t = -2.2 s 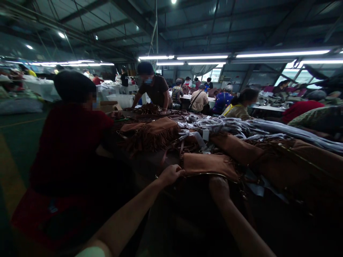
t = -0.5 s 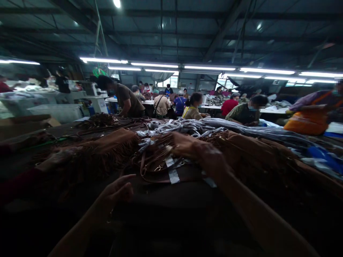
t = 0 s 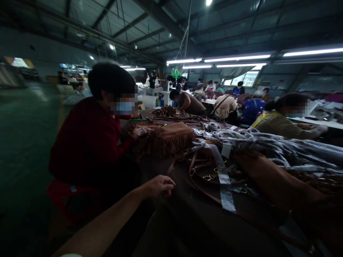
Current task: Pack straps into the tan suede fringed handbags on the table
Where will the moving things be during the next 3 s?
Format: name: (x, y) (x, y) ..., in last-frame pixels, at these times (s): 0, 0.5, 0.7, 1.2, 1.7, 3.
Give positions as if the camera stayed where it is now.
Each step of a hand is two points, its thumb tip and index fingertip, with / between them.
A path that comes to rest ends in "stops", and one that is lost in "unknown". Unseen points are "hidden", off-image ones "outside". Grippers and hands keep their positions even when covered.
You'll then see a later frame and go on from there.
tan suede fringed handbag: (170, 133) (170, 131) (175, 132) (216, 198) (215, 200) (238, 204)
left hand: (174, 187)/(175, 186) (164, 138)/(164, 136) (172, 131)/(170, 131) (212, 194)/(211, 202) outside (212, 208)/(214, 192)

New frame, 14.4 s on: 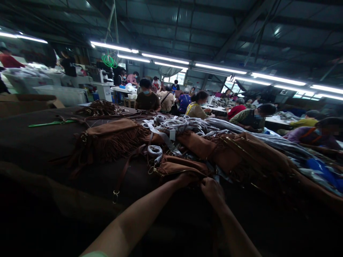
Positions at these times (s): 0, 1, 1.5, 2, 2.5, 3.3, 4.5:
coiled white-wrapped strap: (154, 151) (154, 151) (154, 151) (159, 156) (178, 145) (175, 169) (175, 169)
left hand: (199, 180)/(199, 179) (198, 179)/(199, 176) (197, 183)/(199, 181) (155, 155)/(164, 151) (174, 143)/(174, 142) (195, 170)/(198, 171) (203, 174)/(201, 173)
right hand: (202, 183)/(201, 185) (201, 178)/(199, 179) (199, 179)/(197, 179) (198, 180)/(197, 179) (198, 178)/(197, 177) (201, 173)/(197, 174) (201, 176)/(199, 177)

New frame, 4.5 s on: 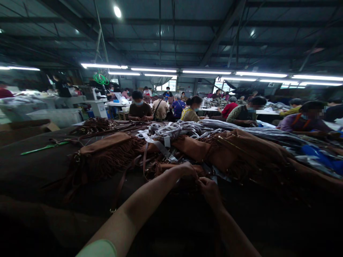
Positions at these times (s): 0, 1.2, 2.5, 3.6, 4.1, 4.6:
left hand: (198, 177)/(197, 177) (206, 176)/(204, 178) (205, 178)/(203, 178) (200, 183)/(200, 179) (201, 181)/(198, 178) (202, 182)/(197, 178)
right hand: (197, 179)/(196, 181) (204, 169)/(203, 167) (203, 176)/(202, 175) (201, 181)/(199, 181) stops

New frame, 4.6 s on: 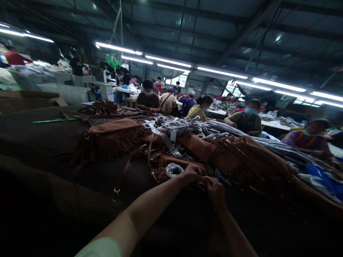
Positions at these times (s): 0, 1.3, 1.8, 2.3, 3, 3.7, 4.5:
tan suede fringed handbag: (186, 168) (186, 169) (195, 173) (189, 173) (186, 174) (184, 175) hidden
coiled white-wrapped strap: (174, 170) (185, 190) (186, 187) hidden hidden hidden hidden
left hand: (206, 180)/(200, 175) (182, 177)/(182, 175) (185, 164)/(186, 165) (182, 176)/(181, 172) (155, 183)/(158, 180) (158, 178)/(160, 177) (131, 175)/(131, 175)
right hand: (205, 179)/(202, 178) (196, 195)/(189, 185) (198, 191)/(189, 183) (183, 176)/(183, 171) (158, 189)/(162, 191) (201, 196)/(205, 183) unknown

